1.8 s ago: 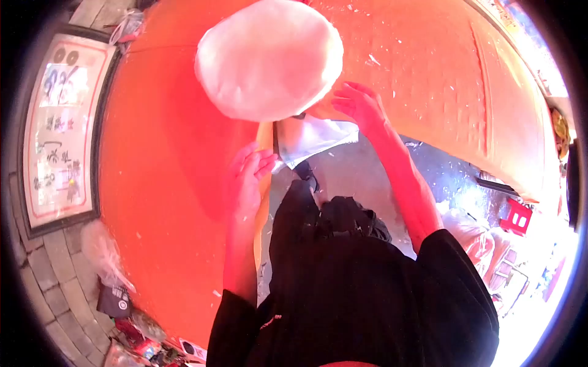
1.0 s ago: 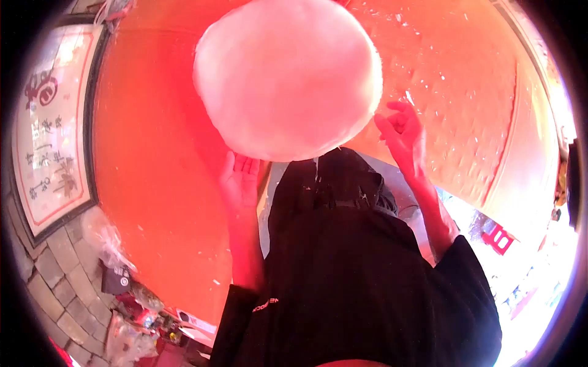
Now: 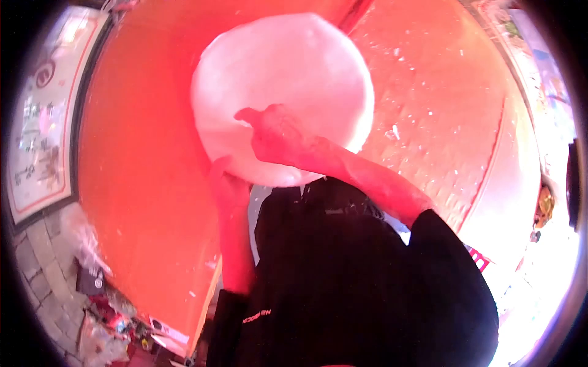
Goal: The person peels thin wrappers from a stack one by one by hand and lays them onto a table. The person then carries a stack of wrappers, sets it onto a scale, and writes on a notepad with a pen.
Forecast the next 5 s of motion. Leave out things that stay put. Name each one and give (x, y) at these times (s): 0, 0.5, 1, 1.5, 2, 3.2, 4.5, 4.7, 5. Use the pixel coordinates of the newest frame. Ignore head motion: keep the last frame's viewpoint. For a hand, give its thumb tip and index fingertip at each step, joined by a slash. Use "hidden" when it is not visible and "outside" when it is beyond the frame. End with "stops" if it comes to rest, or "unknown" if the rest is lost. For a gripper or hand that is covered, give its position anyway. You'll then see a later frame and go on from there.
thin round white wrapper: (283, 96) (425, 41) (424, 60) (424, 60) (424, 60) hidden hidden hidden hidden
thin round white wrapper: hidden (275, 100) (273, 99) (292, 66) (442, 39) (433, 62) stops
thin round white wrapper: hidden hidden hidden hidden (290, 93) (285, 97) (437, 15) stops
thin round white wrapper: hidden hidden hidden hidden hidden hidden (288, 87) (289, 80) outside
left hand: (227, 153)/(229, 144) (241, 149)/(232, 133) (240, 148)/(231, 137) (234, 154)/(232, 140) (245, 147)/(238, 131) (249, 159)/(239, 145) (248, 151)/(234, 136) (247, 156)/(237, 144) (247, 161)/(239, 145)
right hand: (261, 131)/(251, 114) (495, 41)/(498, 32) (259, 148)/(251, 126) (346, 51)/(338, 30) (456, 30)/(441, 17) (260, 154)/(251, 143) (276, 137)/(272, 123) (268, 125)/(265, 116) outside

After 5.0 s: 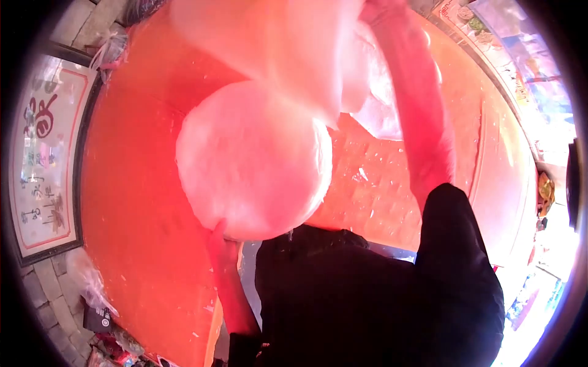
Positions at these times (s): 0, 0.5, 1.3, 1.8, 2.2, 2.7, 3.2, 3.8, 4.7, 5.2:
thin round white wrapper: (276, 41) (312, 44) stops
thin round white wrapper: (254, 161) (254, 161) (249, 164) (250, 165) (255, 161) (375, 90) (418, 128) stops
thin round white wrapper: hidden hidden hidden hidden hidden (259, 161) (259, 161) (252, 163) (402, 58) (436, 86)
thin round white wrapper: hidden hidden hidden hidden hidden hidden hidden hidden (258, 158) (266, 149)
left hand: (223, 221)/(216, 207) (227, 216)/(215, 196) (226, 217)/(217, 207) (223, 214)/(217, 204) (226, 219)/(220, 207) (226, 225)/(223, 209) (225, 212)/(222, 195) (221, 212)/(222, 201) (227, 217)/(228, 206) (232, 208)/(231, 193)
right hand: (334, 35)/(326, 33) (297, 124)/(292, 109) (234, 214)/(234, 203) (242, 216)/(238, 204) (242, 219)/(244, 213) (448, 119)/(442, 116) (254, 220)/(248, 191) (245, 212)/(239, 200) (464, 78)/(461, 84) (280, 204)/(274, 173)

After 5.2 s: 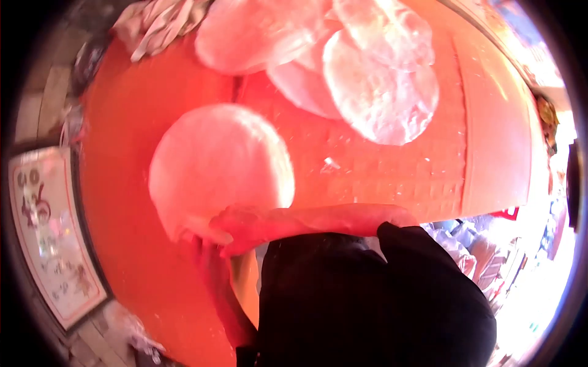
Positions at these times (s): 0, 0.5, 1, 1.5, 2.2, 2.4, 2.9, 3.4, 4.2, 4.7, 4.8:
thin round white wrapper: (221, 174) (209, 198) (228, 182) (384, 111) (351, 187) (351, 187) hidden hidden hidden hidden hidden
thin round white wrapper: hidden hidden hidden (231, 183) (213, 215) (207, 216) (337, 117) (303, 177) stops
thin round white wrapper: hidden hidden hidden hidden hidden hidden (212, 193) (208, 195) (296, 133) (395, 190) (395, 190)
left hand: (206, 241)/(203, 226) (205, 248)/(200, 235) (211, 250)/(206, 235) (213, 251)/(216, 236) (202, 252)/(199, 239) (201, 251)/(196, 236) (196, 254)/(195, 239) (190, 241)/(191, 229) (196, 246)/(194, 234) (189, 245)/(188, 232) (187, 243)/(187, 228)
right hand: (240, 230)/(228, 200) (205, 247)/(207, 236) (216, 198)/(214, 190) (424, 154)/(422, 153) (210, 197)/(214, 174) (183, 183)/(186, 164) (402, 138)/(402, 129) (254, 221)/(257, 204) (380, 151)/(371, 144) (326, 229)/(327, 228) (250, 244)/(253, 226)

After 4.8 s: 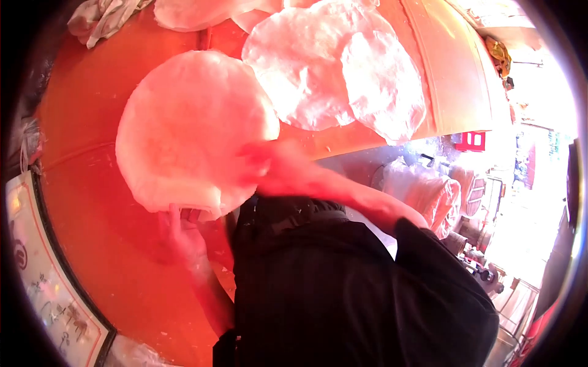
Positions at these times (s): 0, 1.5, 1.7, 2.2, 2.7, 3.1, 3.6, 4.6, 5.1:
thin round white wrapper: (198, 131) (310, 97) (310, 97) (310, 97) (310, 97) (310, 97) (310, 97) hidden hidden
thin round white wrapper: hidden (184, 155) (183, 157) (187, 161) (181, 169) (187, 146) (270, 26) (238, 16) (238, 16)
thin round white wrapper: hidden hidden hidden hidden hidden hidden (170, 202) (151, 190) outside
left hand: (172, 206)/(168, 191) (194, 225)/(210, 216) (196, 226)/(215, 215) (195, 227)/(212, 211) (183, 218)/(191, 196) (198, 211)/(196, 199) (157, 279)/(152, 261) (177, 270)/(173, 258) (179, 266)/(175, 255)
right hand: (250, 176)/(248, 159) (215, 218)/(194, 201) (215, 209)/(199, 199) (205, 198)/(204, 190) (197, 206)/(193, 198) (183, 165)/(186, 161) (330, 5)/(339, 2) (160, 232)/(166, 228) unknown

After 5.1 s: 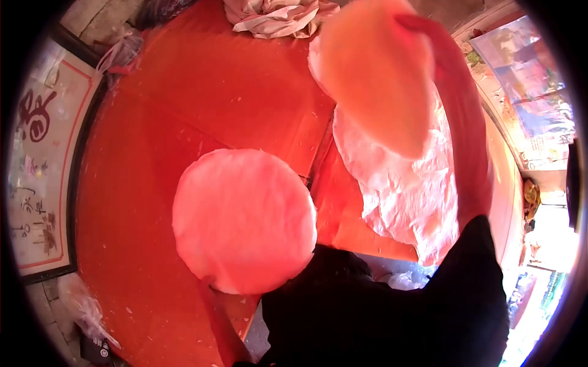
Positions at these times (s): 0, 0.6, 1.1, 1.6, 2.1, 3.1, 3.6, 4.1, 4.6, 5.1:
thin round white wrapper: (379, 73) hidden hidden (313, 146) (312, 153) (311, 148) (357, 88) outside (353, 24) hidden
thin round white wrapper: hidden hidden hidden hidden hidden hidden (286, 164) (292, 157) (328, 106) (356, 15)
right hand: outside/(377, 5) outside unknown

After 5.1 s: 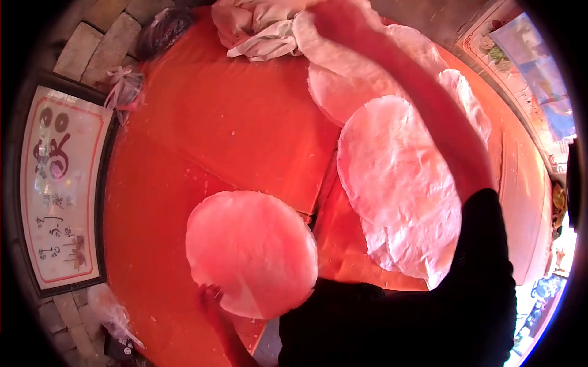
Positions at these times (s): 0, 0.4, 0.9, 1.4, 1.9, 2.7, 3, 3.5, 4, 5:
thin round white wrapper: (338, 32) (292, 69) hidden hidden hidden hidden hidden hidden hidden hidden
thin round white wrapper: (252, 253) (252, 253) (252, 253) (244, 263) (245, 260) (299, 269) (299, 269) hidden hidden hidden
thin round white wrapper: hidden hidden hidden hidden hidden (230, 279) (231, 288) (294, 142) (261, 249) hidden
thin round white wrapper: hidden hidden hidden hidden hidden hidden hidden (236, 272) (230, 273) (276, 246)
left hand: (208, 293)/(209, 286) (211, 297)/(212, 292) (214, 313)/(220, 305) (213, 318)/(216, 303) (226, 304)/(221, 292) (207, 318)/(202, 302) (212, 315)/(208, 299) (213, 314)/(209, 299) (209, 315)/(204, 296) (212, 322)/(203, 304)
right hand: (328, 23)/(329, 20) (306, 194)/(300, 179) (284, 292)/(281, 277) (250, 319)/(248, 307) (236, 288)/(239, 282) (259, 287)/(266, 262) (224, 293)/(220, 273) (379, 133)/(378, 112) (233, 330)/(225, 311) (313, 247)/(306, 236)

